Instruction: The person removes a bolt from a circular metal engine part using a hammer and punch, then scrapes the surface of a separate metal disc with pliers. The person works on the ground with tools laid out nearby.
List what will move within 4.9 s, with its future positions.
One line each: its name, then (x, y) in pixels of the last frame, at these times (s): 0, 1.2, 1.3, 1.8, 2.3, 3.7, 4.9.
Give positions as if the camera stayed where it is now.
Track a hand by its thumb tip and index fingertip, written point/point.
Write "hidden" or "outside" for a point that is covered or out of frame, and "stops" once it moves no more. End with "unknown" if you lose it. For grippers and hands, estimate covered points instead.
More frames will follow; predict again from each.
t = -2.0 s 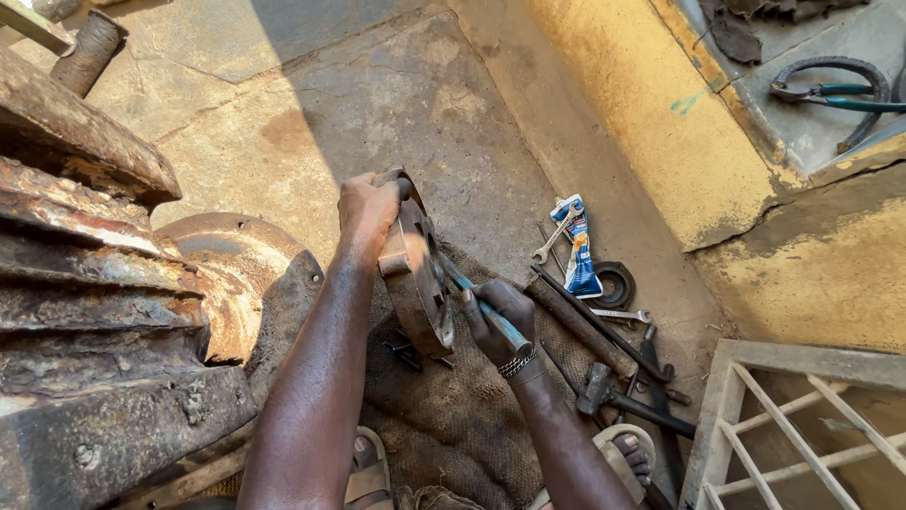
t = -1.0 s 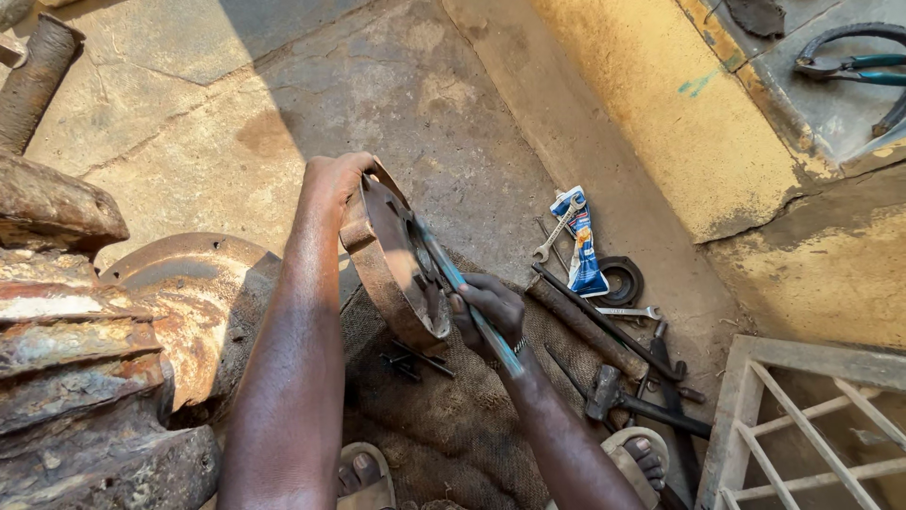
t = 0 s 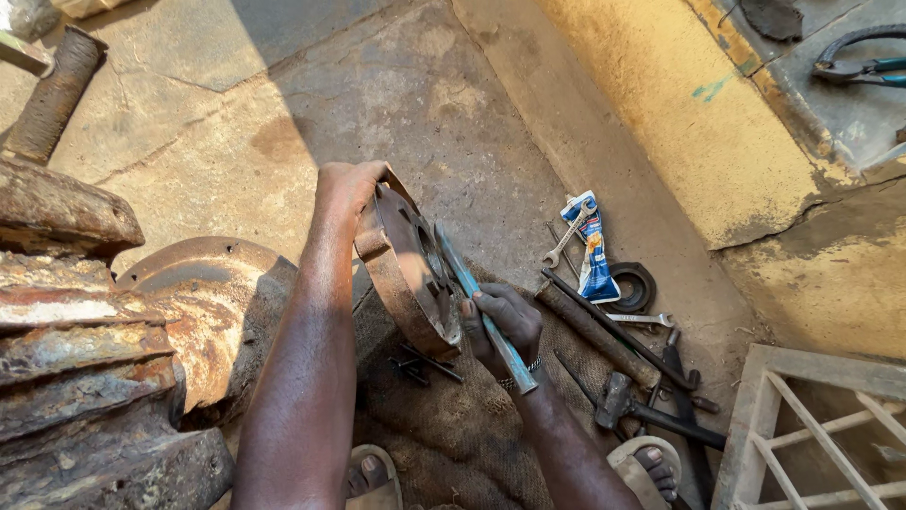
rusty round metal end cover: (408, 264) (403, 264) (404, 264) (398, 260) (391, 264) (403, 273) (413, 295)
blue metal chisel: (484, 309) (469, 302) (481, 310) (474, 304) (466, 298) (492, 308) (486, 326)
left hand: (381, 175)/(375, 183) (377, 173)/(371, 181) (378, 174)/(370, 176) (372, 171)/(368, 176) (369, 177)/(365, 181) (383, 185)/(381, 195) (398, 249)/(366, 249)

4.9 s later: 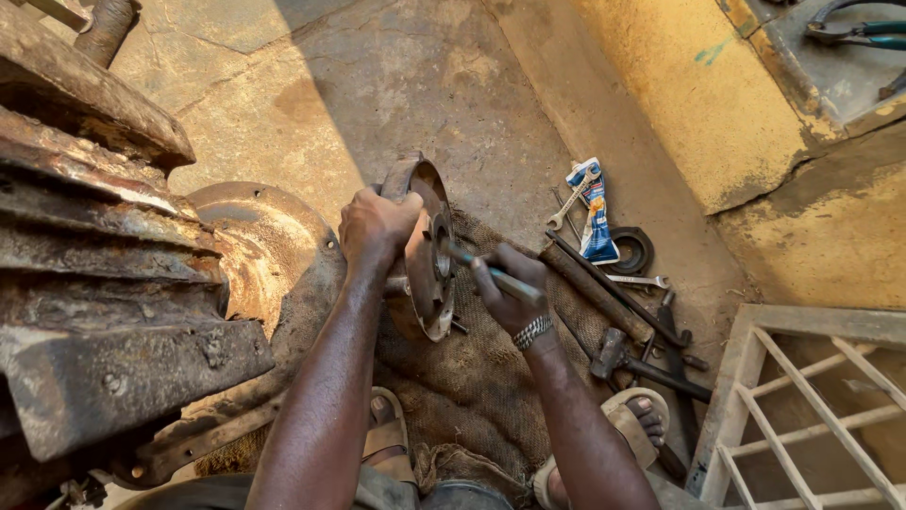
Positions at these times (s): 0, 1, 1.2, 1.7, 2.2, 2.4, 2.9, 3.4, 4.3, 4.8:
rusty round metal end cover: (425, 248) (454, 211) (445, 214) (440, 203) (442, 202) (445, 200) (439, 197) (448, 198) (449, 202) (437, 212)
blue metal chisel: (493, 275) (538, 265) (533, 265) (497, 255) (494, 242) (489, 240) (491, 236) (502, 240) (511, 239) (503, 246)
left hand: (412, 202)/(381, 203) (468, 218)/(438, 188) (447, 216)/(400, 162) (420, 138)/(380, 105) (426, 135)/(385, 107) (428, 131)/(393, 103) (420, 126)/(397, 103) (435, 133)/(411, 105) (432, 151)/(407, 118) (412, 175)/(380, 137)
right hand: (480, 254)/(485, 262) (525, 249)/(522, 239) (521, 248)/(519, 240) (478, 236)/(481, 230) (480, 228)/(484, 225) (476, 225)/(481, 223) (480, 226)/(486, 223) (490, 222)/(497, 224) (494, 225)/(499, 226) (486, 232)/(491, 235)

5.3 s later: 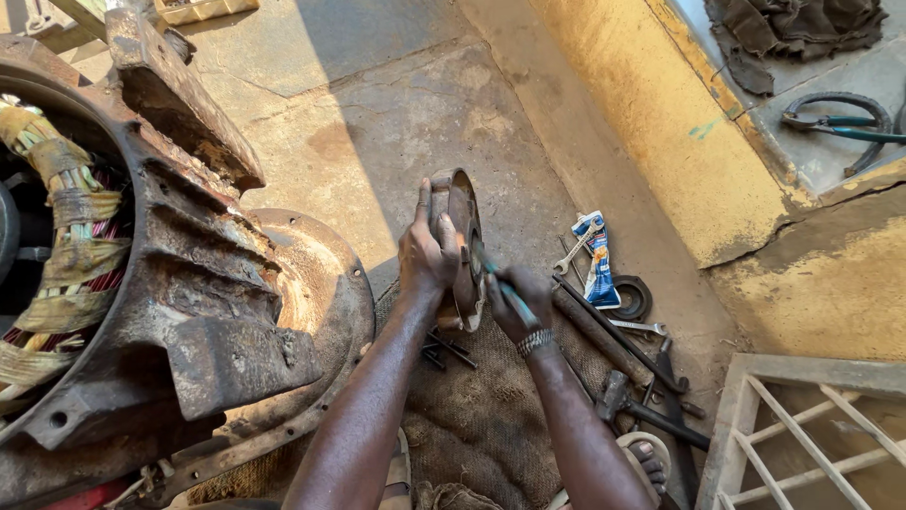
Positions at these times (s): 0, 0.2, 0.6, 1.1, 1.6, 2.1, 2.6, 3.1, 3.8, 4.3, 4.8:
rusty round metal end cover: (459, 251) (461, 249) (466, 245) (465, 241) (470, 241) (467, 237) (462, 235) (467, 237) (476, 242) (472, 256) (470, 263)
blue metal chisel: (507, 289) (519, 291) (517, 287) (509, 282) (516, 289) (507, 280) (510, 279) (526, 277) (532, 282) (521, 288) (513, 292)
left hand: (447, 215)/(415, 179) (453, 213)/(422, 178) (458, 201)/(429, 165) (458, 187)/(430, 161) (458, 190)/(432, 164) (454, 189)/(422, 153) (450, 170)/(419, 158) (460, 169)/(428, 145) (469, 184)/(439, 159) (472, 225)/(434, 202) (466, 237)/(425, 202)
right hand: (495, 272)/(502, 275) (498, 270)/(505, 276) (503, 272)/(509, 275) (501, 270)/(506, 278) (500, 268)/(507, 271) (499, 266)/(503, 270) (497, 269)/(502, 267) (509, 261)/(513, 264) (518, 265)/(525, 268) (511, 278)/(516, 283) (503, 281)/(510, 285)

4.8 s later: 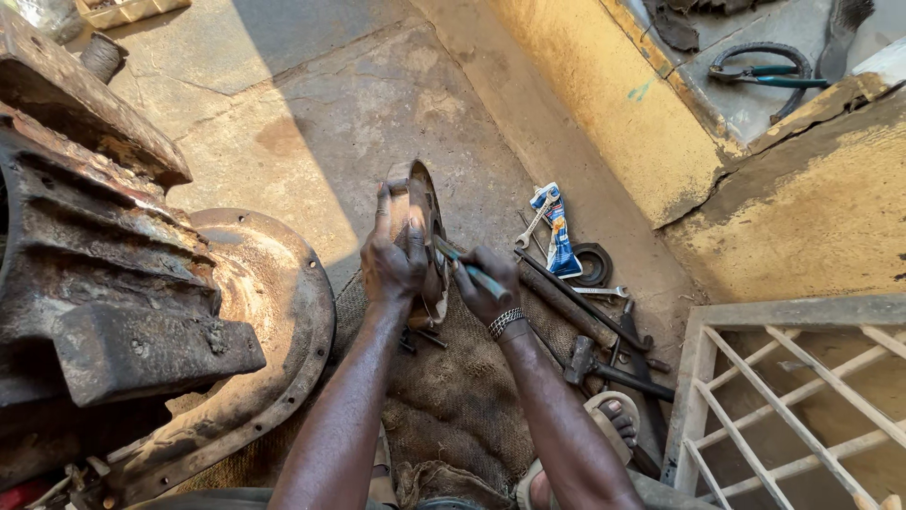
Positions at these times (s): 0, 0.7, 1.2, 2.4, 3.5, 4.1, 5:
rusty round metal end cover: (423, 244) (423, 241) (425, 240) (424, 241) (423, 243) (419, 235) (420, 225)
blue metal chisel: (471, 269) (487, 256) (483, 263) (498, 262) (482, 266) (470, 271) (481, 262)
left hand: (415, 218)/(373, 187) (426, 215)/(386, 185) (430, 217)/(388, 184) (429, 217)/(386, 185) (422, 214)/(382, 183) (411, 201)/(372, 176) (411, 178)/(372, 156)
right hand: (461, 259)/(468, 262) (466, 248)/(474, 252) (468, 248)/(475, 253) (478, 245)/(482, 252) (466, 250)/(473, 259) (462, 260)/(468, 262) (462, 248)/(468, 251)

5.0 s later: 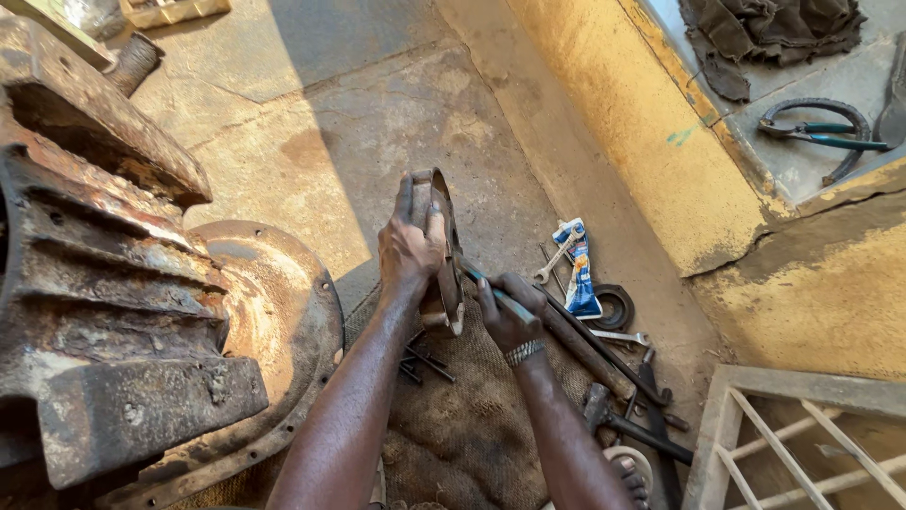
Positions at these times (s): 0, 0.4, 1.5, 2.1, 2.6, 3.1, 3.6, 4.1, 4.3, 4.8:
rusty round metal end cover: (440, 252) (440, 252) (440, 253) (433, 266) (447, 288) (442, 263) (439, 263) (443, 251) (442, 250) (433, 243)
blue metal chisel: (500, 296) (493, 294) (497, 298) (517, 304) (543, 303) (520, 310) (497, 309) (502, 303) (495, 295) (488, 276)
left hand: (436, 204)/(398, 178) (436, 201)/(398, 172) (433, 205)/(395, 176) (417, 230)/(394, 238) (449, 259)/(429, 245) (441, 251)/(407, 233) (433, 199)/(423, 184) (456, 160)/(453, 154) (448, 158)/(448, 154) (423, 151)/(424, 159)
right hand: (482, 280)/(487, 284) (479, 280)/(488, 284) (482, 281)/(487, 284) (510, 289)/(511, 293) (541, 292)/(541, 295) (509, 295)/(511, 299) (485, 300)/(492, 302) (489, 290)/(495, 294) (484, 284)/(490, 285) (474, 265)/(480, 266)

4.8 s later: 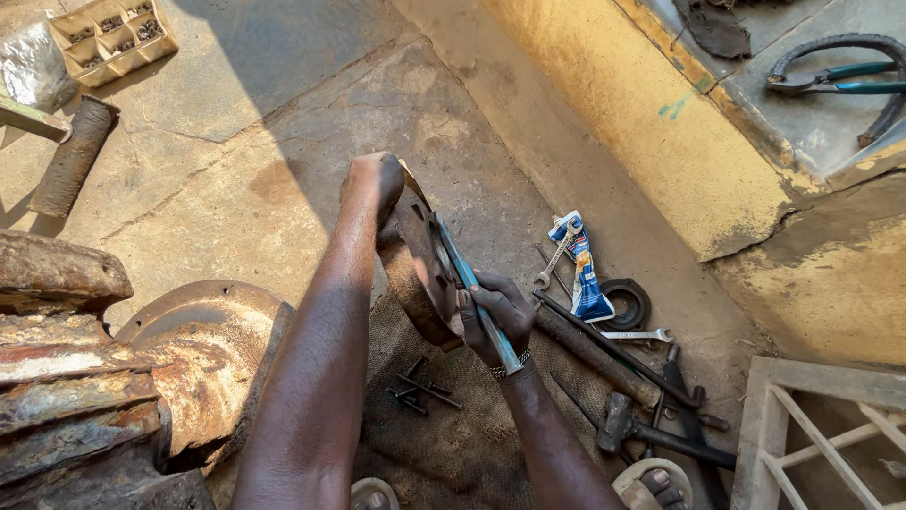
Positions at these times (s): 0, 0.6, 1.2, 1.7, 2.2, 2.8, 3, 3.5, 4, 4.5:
rusty round metal end cover: (419, 259) (411, 258) (419, 263) (428, 267) (431, 270) (422, 274) (422, 283) (426, 296) (424, 311) (429, 305)
blue metal chisel: (476, 293) (470, 294) (488, 304) (487, 307) (493, 317) (504, 323) (491, 314) (484, 338) (493, 343) (489, 316)
left hand: (389, 164)/(395, 170) (377, 158)/(370, 169) (395, 159)/(391, 149) (411, 163)/(407, 156) (425, 172)/(420, 164) (406, 191)/(398, 176) (406, 208)/(397, 190) (397, 246)/(389, 233) (400, 272)/(396, 265) (432, 271)/(424, 274)
right hand: (458, 283)/(465, 284) (457, 288)/(463, 288) (465, 286)/(474, 289) (467, 294)/(473, 297) (478, 304)/(483, 308) (482, 301)/(488, 304) (476, 296)/(481, 303) (467, 317)/(475, 327) (473, 318)/(481, 326) (467, 300)/(479, 306)

